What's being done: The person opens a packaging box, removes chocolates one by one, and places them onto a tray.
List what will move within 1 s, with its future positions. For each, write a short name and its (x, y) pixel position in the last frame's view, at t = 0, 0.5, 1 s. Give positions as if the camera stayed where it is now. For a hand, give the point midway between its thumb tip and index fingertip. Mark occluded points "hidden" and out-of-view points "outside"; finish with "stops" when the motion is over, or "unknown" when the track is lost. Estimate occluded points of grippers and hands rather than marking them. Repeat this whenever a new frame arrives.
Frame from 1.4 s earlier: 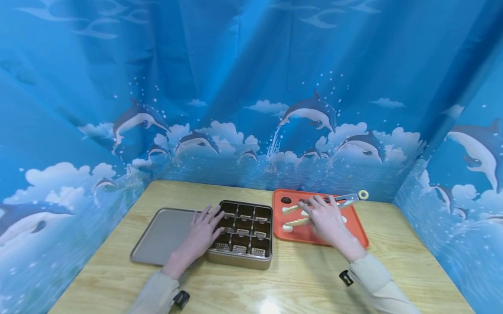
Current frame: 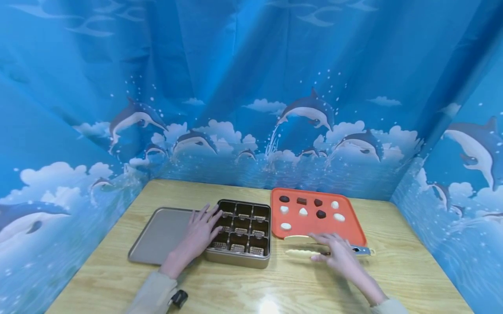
metal tongs with cream tips: (328, 249) (326, 261) (329, 264)
right hand: (310, 245) (309, 259) (311, 261)

